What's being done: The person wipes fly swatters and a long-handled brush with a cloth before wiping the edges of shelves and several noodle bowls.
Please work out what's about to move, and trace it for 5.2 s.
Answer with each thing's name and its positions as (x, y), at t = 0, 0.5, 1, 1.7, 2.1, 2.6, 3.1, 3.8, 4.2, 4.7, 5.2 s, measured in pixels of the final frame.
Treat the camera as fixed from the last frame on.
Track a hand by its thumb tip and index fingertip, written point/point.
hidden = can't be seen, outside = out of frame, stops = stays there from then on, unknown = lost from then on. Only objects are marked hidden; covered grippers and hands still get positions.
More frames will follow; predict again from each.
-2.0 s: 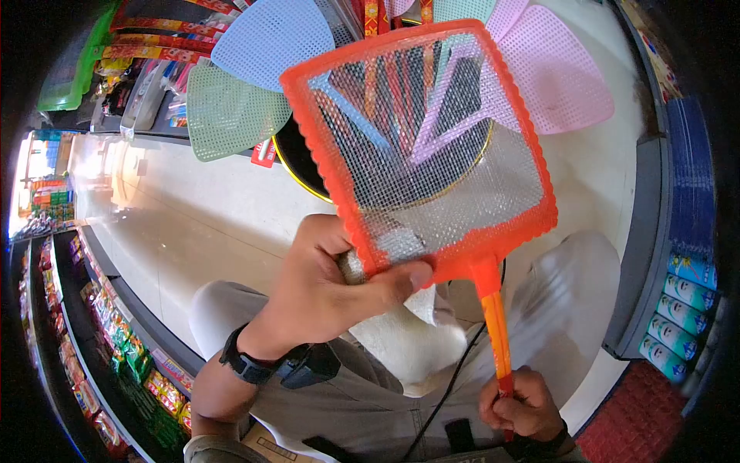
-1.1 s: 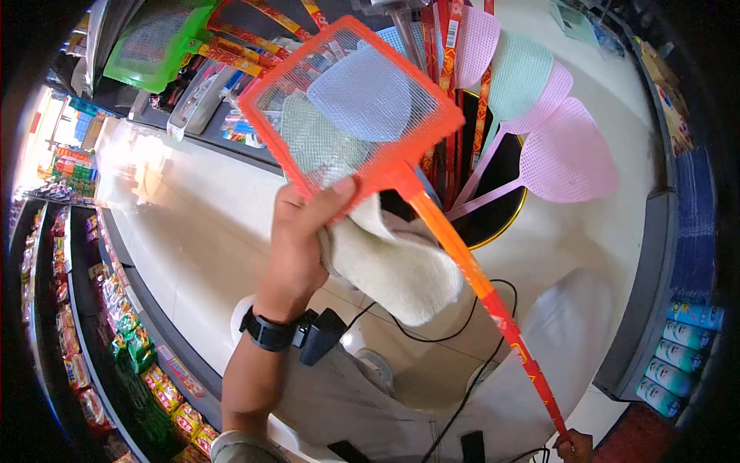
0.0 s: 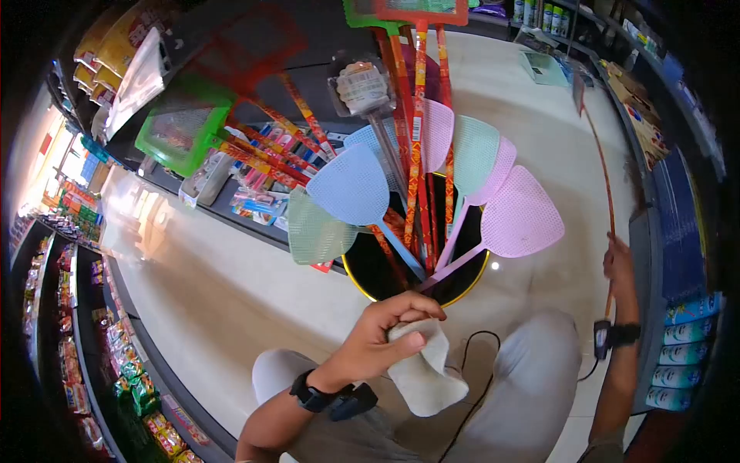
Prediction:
orange mesh fly swatter: (595, 139) (521, 64) (509, 58) (486, 65) (482, 65) (489, 73) (495, 73) (673, 277) (597, 126) hidden hidden
white cloth: (425, 368) (414, 385) (419, 391) (407, 394) (406, 391) (407, 405) (408, 398) (425, 338) (420, 312) hidden hidden
left hand: (426, 340)/(439, 312) (429, 366)/(442, 327) (444, 368)/(447, 341) (432, 373)/(438, 350) (432, 368)/(435, 347) (439, 399)/(436, 370) (436, 364)/(427, 364) (440, 305)/(434, 314) (430, 277)/(448, 289) unknown
right hand: (611, 241)/(606, 235) (549, 105)/(547, 109) (532, 100)/(530, 101) (516, 95)/(513, 95) (512, 93)/(512, 96) (514, 85)/(510, 90) (512, 84)/(512, 87) (683, 186)/(672, 178) (604, 432)/(605, 415) unknown

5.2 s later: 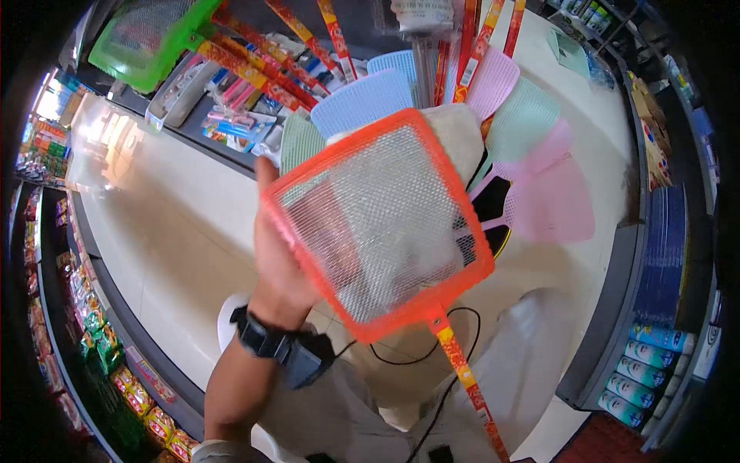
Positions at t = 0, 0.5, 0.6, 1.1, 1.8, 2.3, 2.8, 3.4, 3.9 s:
orange mesh fly swatter: hidden hidden (386, 310) (333, 326) (346, 290) (411, 323) (405, 335) (420, 341) (413, 289)
white cloth: hidden hidden (339, 280) (249, 287) (113, 289) (314, 234) (339, 277) (355, 282) (277, 211)

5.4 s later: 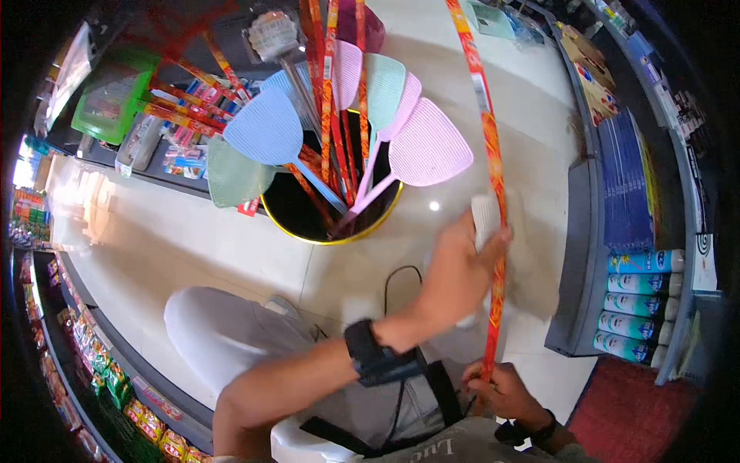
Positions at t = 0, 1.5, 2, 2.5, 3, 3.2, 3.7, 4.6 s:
orange mesh fly swatter: (486, 116) (456, 100) (467, 140) (465, 121) (455, 213) (463, 211) (469, 88) (495, 80)
white cloth: (503, 249) (469, 214) (467, 189) (472, 195) (482, 191) (490, 194) (475, 195) (476, 239)
left hand: (508, 239)/(500, 236) (476, 180)/(475, 191) (437, 143)/(465, 150) (461, 139)/(475, 153) (455, 134)/(472, 144) (476, 130)/(486, 141) (471, 161)/(486, 168) (482, 206)/(486, 211)
right hand: (470, 380)/(469, 379) (466, 225)/(449, 243) (454, 242)/(441, 258) (440, 276)/(435, 243) (436, 255)/(453, 225) (449, 241)/(465, 223) (564, 171)/(549, 172) (491, 81)/(484, 89)

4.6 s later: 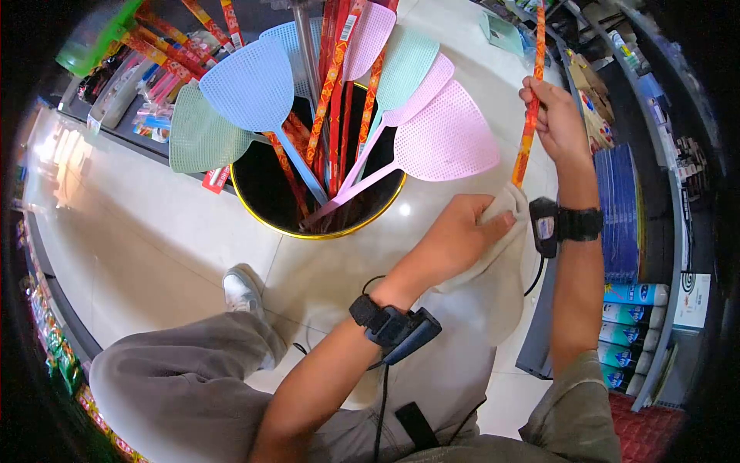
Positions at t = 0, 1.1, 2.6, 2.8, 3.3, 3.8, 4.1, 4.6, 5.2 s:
orange mesh fly swatter: (536, 81) (524, 83) (458, 26) (454, 28) (472, 0) outside outside outside (563, 57)
white cloth: (497, 255) (473, 290) (373, 371) (380, 369) (362, 365) (355, 356) (352, 357) (350, 349) (227, 255)
long-handled brush with plastic-covered head: (305, 41) (305, 41) (305, 41) (305, 41) (305, 41) (305, 41) (305, 41) (305, 41) outside
left hand: (513, 217)/(511, 223) (529, 256)/(514, 264) (460, 435)/(457, 428) (462, 438)/(458, 432) (369, 454)/(365, 446) (331, 452)/(326, 445) (327, 444)/(323, 437) (393, 422)/(387, 415) (381, 265)/(347, 271)
right hand: (532, 81)/(521, 88) (522, 112)/(512, 122) (376, 84)/(374, 81) (369, 94)/(368, 92) (355, 118)/(359, 120) (389, 20)/(391, 23) outside outside outside

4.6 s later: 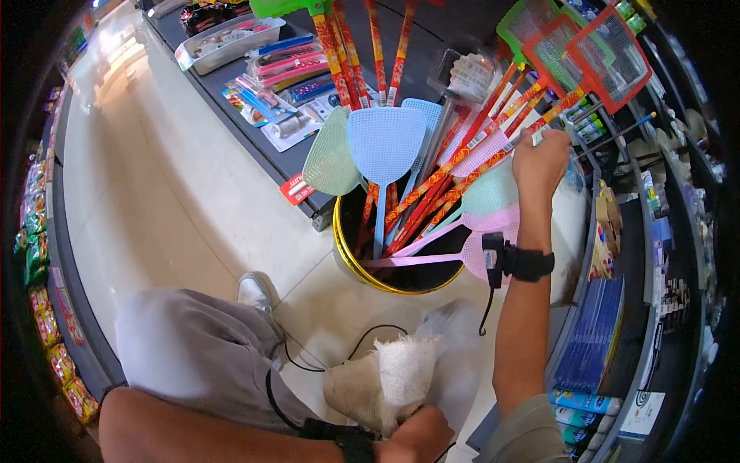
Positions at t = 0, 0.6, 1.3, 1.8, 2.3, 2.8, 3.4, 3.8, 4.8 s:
orange mesh fly swatter: (561, 106) (601, 229) stops
white cloth: (384, 382) (347, 281) (381, 202) (401, 174) (585, 238) (419, 217) (435, 286) (436, 273) (429, 273)
long-handled brush with plastic-covered head: (449, 110) (478, 105) (543, 114) (549, 113) (486, 33) (470, 252) (456, 316) (477, 294) (454, 332)
left hand: (405, 445)/(398, 440) (471, 328)/(443, 325) (489, 178)/(473, 146) (530, 171)/(512, 157) (626, 209)/(605, 156) (450, 87)/(452, 92) (507, 170)/(493, 181) (485, 158)/(486, 177) (499, 206)/(475, 209)
right hand: (525, 128)/(536, 134) (512, 103)/(510, 107) (627, 115)/(621, 95) (487, 206)/(513, 162) (474, 280)/(483, 278) (504, 400)/(514, 391) (479, 423)/(489, 410) (471, 453)/(461, 446) (470, 433)/(466, 415)

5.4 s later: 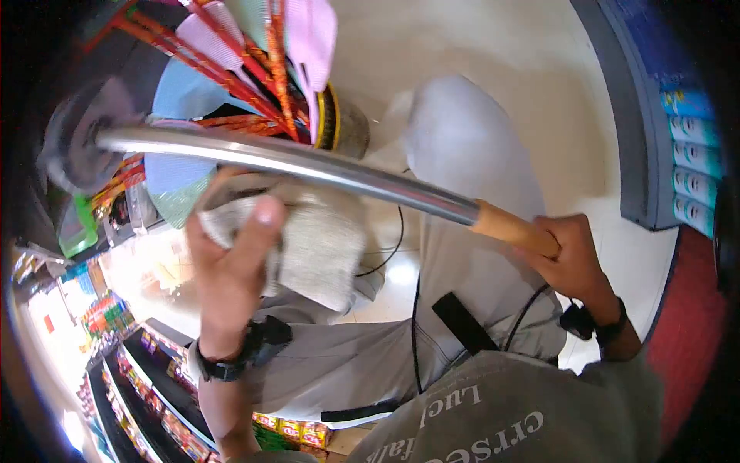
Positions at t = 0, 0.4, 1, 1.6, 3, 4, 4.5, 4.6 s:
white cloth: (295, 243) (285, 268) (145, 277) (129, 232) (162, 254) (121, 289) (183, 427) (177, 425)
long-handled brush with plastic-covered head: (301, 162) (274, 89) (177, 200) (164, 26) (173, 42) stops
green mesh fly swatter: (81, 220) (81, 220) (81, 220) hidden (96, 236) (129, 258) (188, 373) (180, 376)
left hand: (262, 193)/(256, 172) (292, 199)/(281, 146) (64, 210)/(87, 193) (51, 206)/(62, 203) (139, 219)/(136, 212) (87, 306)/(93, 295) (165, 448)/(163, 441) (162, 441)/(155, 437)
right hand: (515, 251)/(533, 245) (522, 236)/(536, 234) unknown

